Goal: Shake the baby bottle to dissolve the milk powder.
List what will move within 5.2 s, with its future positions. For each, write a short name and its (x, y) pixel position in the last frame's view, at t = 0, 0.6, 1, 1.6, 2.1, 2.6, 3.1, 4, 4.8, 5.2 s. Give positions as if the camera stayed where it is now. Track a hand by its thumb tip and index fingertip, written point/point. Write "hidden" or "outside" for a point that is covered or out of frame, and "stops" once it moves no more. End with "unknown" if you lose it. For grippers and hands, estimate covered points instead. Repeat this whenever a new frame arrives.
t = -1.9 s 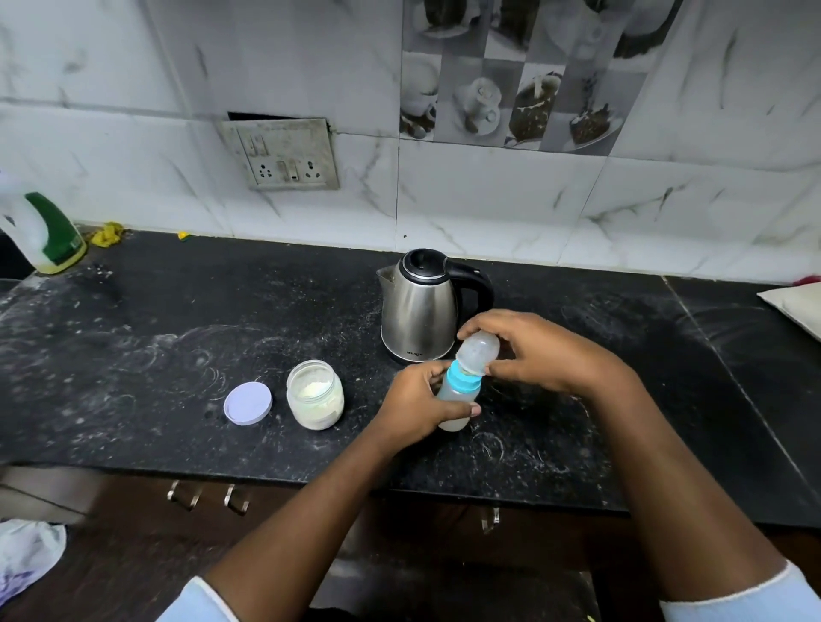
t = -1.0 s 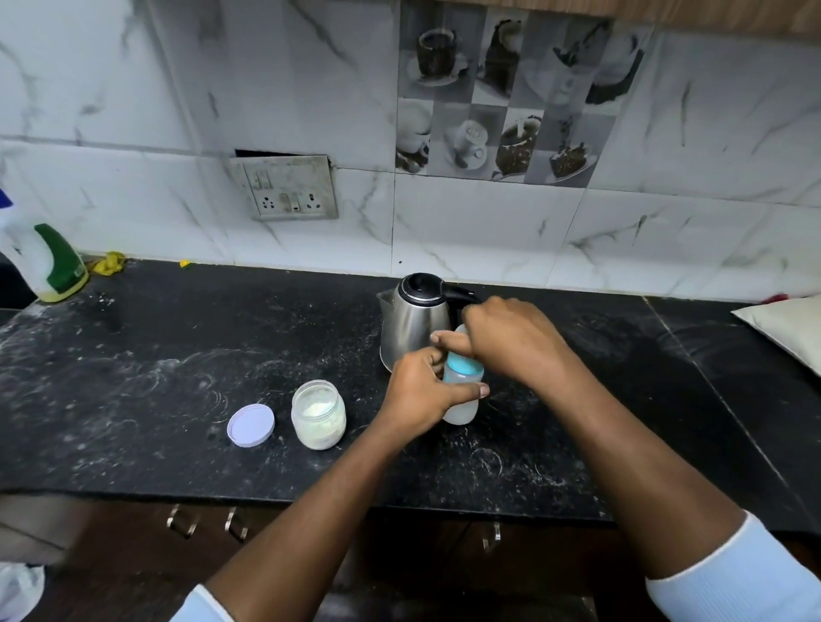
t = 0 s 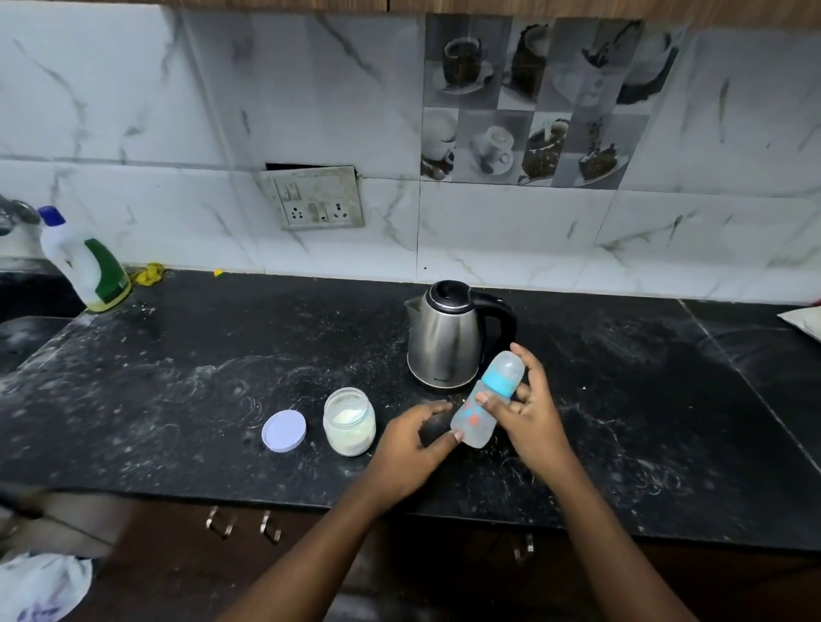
baby bottle with blue collar: (485, 407) (479, 411) (485, 415) (485, 417) (499, 401) (492, 405) (488, 415) (478, 419) (499, 410) (487, 426)
clear baby bottle cap: (505, 368) (507, 377) (509, 378) (509, 380) (529, 367) (521, 369) (513, 375) (501, 378) (533, 374) (509, 382)
left hand: (462, 433)/(453, 404) (439, 484)/(419, 437) stops
right hand: (482, 399)/(508, 350) (484, 401)/(506, 361) (493, 405)/(514, 359) (493, 408)/(515, 362) (501, 398)/(525, 354) (499, 399)/(522, 354) (500, 406)/(520, 357) (488, 407)/(509, 356) (504, 407)/(530, 359) (493, 418)/(512, 364)

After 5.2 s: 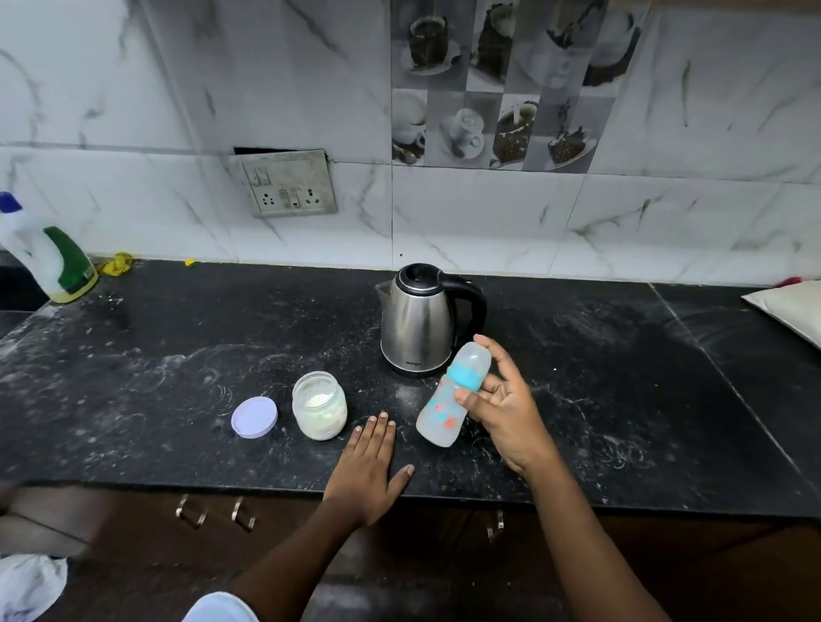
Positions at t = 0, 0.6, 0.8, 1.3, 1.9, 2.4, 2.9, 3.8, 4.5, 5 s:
baby bottle with blue collar: (450, 403) (460, 392) (461, 389) (460, 390) (468, 376) (460, 391) (459, 391) (469, 374) stops
clear baby bottle cap: (472, 359) (483, 350) (484, 346) (481, 346) (500, 339) (483, 347) (480, 347) (498, 335) stops
right hand: (456, 393)/(475, 341) (469, 381)/(492, 328) (469, 377)/(492, 326) (469, 378)/(490, 326) (471, 369)/(499, 324) (466, 380)/(486, 329) (466, 377)/(485, 328) (475, 367)/(498, 321) stops

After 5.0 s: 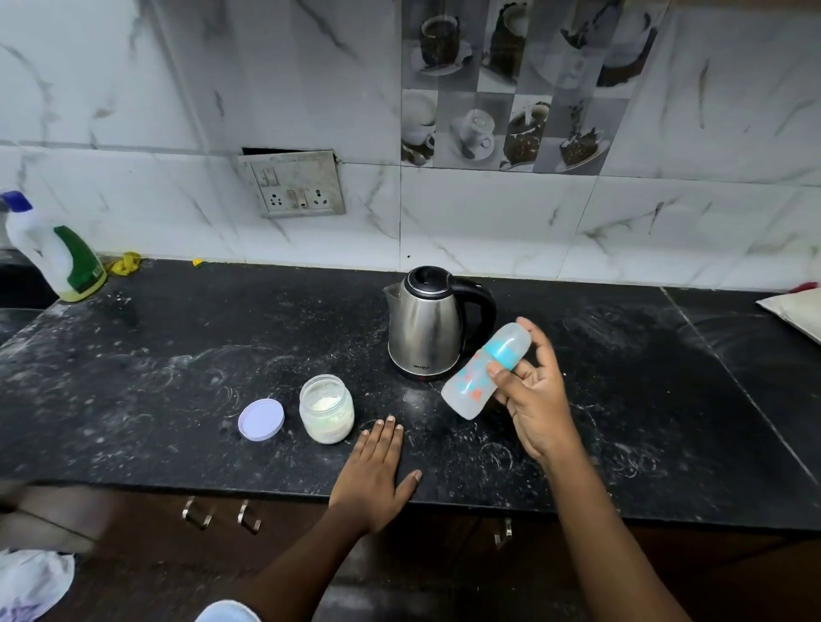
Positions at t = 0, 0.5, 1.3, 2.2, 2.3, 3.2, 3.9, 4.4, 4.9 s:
baby bottle with blue collar: (480, 378) (468, 392) (465, 383) (462, 399) (476, 377) (479, 383) (462, 386) (463, 379) (463, 379)
clear baby bottle cap: (512, 340) (492, 347) (489, 340) (479, 353) (509, 337) (506, 344) (487, 346) (492, 338) (496, 340)
right hand: (487, 371)/(512, 324) (478, 378)/(497, 326) (472, 370)/(493, 321) (467, 383)/(486, 330) (481, 371)/(505, 324) (485, 372)/(511, 326) (467, 374)/(491, 326) (469, 369)/(495, 324) (468, 366)/(500, 324)

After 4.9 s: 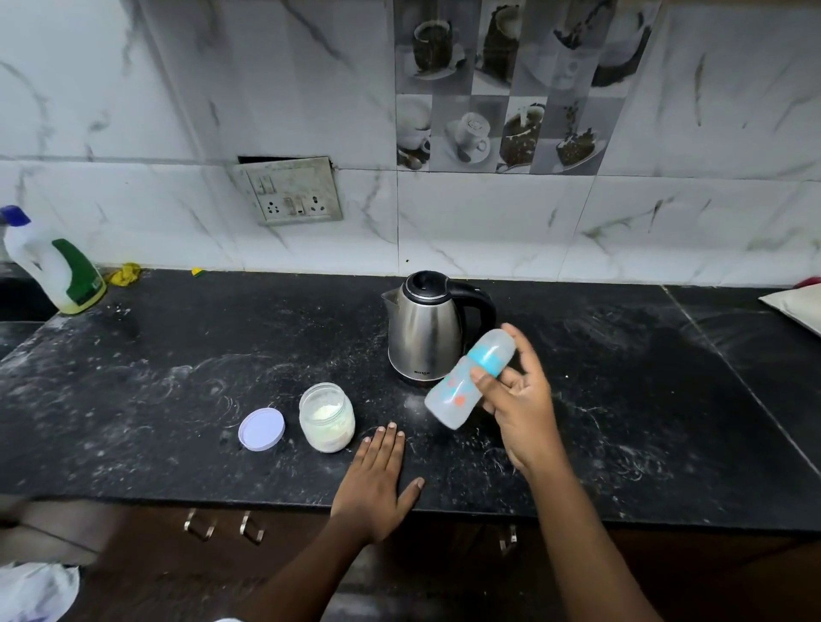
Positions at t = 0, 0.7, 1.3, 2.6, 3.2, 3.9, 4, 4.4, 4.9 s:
baby bottle with blue collar: (463, 386) (462, 390) (454, 399) (469, 386) (463, 399) (476, 384) (463, 406) (475, 385) (471, 388)
clear baby bottle cap: (495, 346) (496, 350) (481, 355) (498, 343) (484, 349) (507, 342) (482, 357) (508, 343) (501, 345)

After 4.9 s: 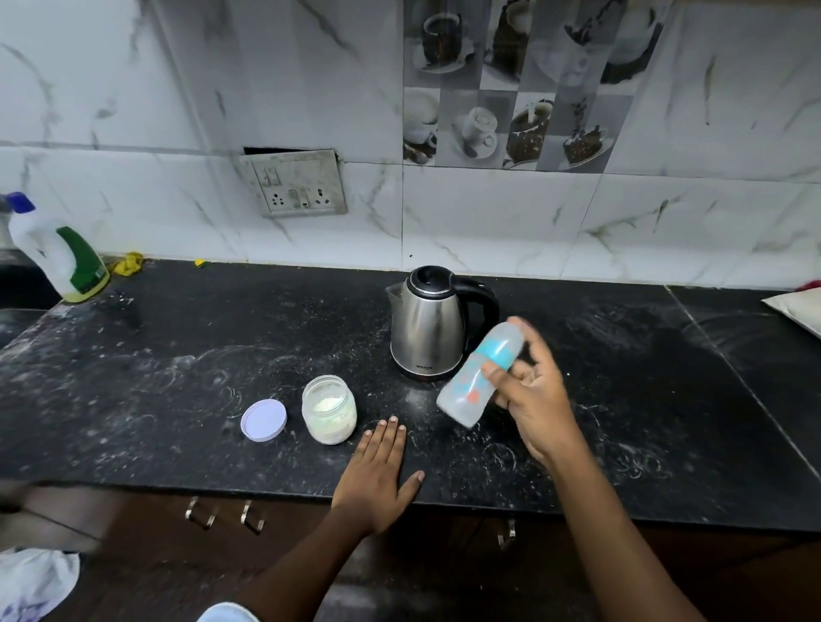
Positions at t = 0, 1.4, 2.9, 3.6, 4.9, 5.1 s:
baby bottle with blue collar: (475, 382) (473, 370) (478, 373) (480, 369) (455, 404) (450, 408)
clear baby bottle cap: (505, 340) (508, 329) (510, 330) (514, 333) (460, 374) (455, 384)
right hand: (482, 367)/(508, 322) (476, 363)/(505, 314) (481, 364)/(507, 316) (480, 362)/(510, 318) (444, 409)/(464, 347) (438, 414)/(459, 357)

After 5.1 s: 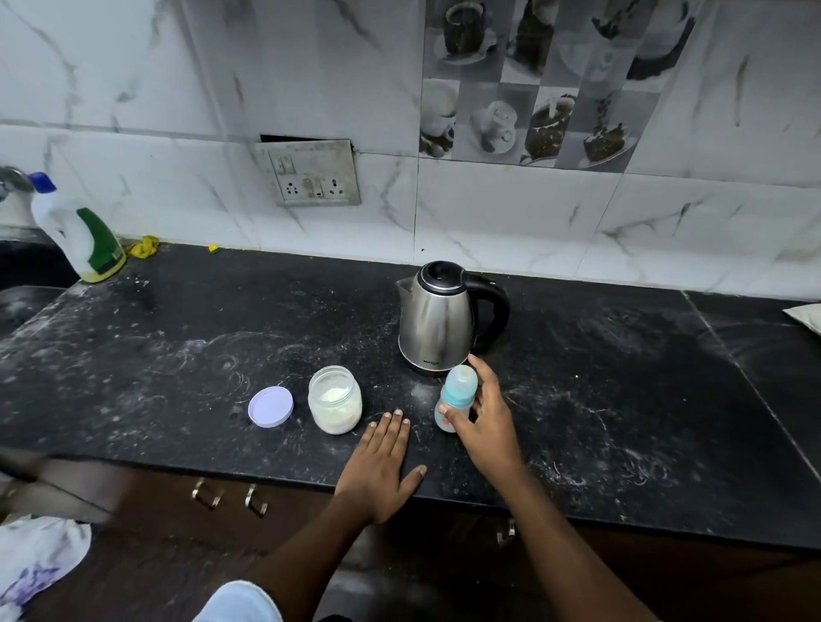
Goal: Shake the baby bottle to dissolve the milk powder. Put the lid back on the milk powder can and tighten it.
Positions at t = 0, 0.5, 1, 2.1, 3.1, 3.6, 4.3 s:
round lilac jar lid: (269, 407) (269, 407) (269, 407) (269, 399) (319, 326) (331, 362) (321, 383)
left hand: (422, 466)/(403, 419) (423, 466)/(404, 419) (422, 466)/(403, 419) (287, 413)/(269, 371) (302, 310)/(315, 307) (336, 428)/(322, 371) (340, 418)/(327, 373)
right hand: (443, 410)/(467, 355) (450, 418)/(472, 372) (447, 422)/(479, 374) (324, 409)/(357, 343) (308, 350)/(321, 296) (337, 387)/(318, 338) (330, 410)/(308, 368)

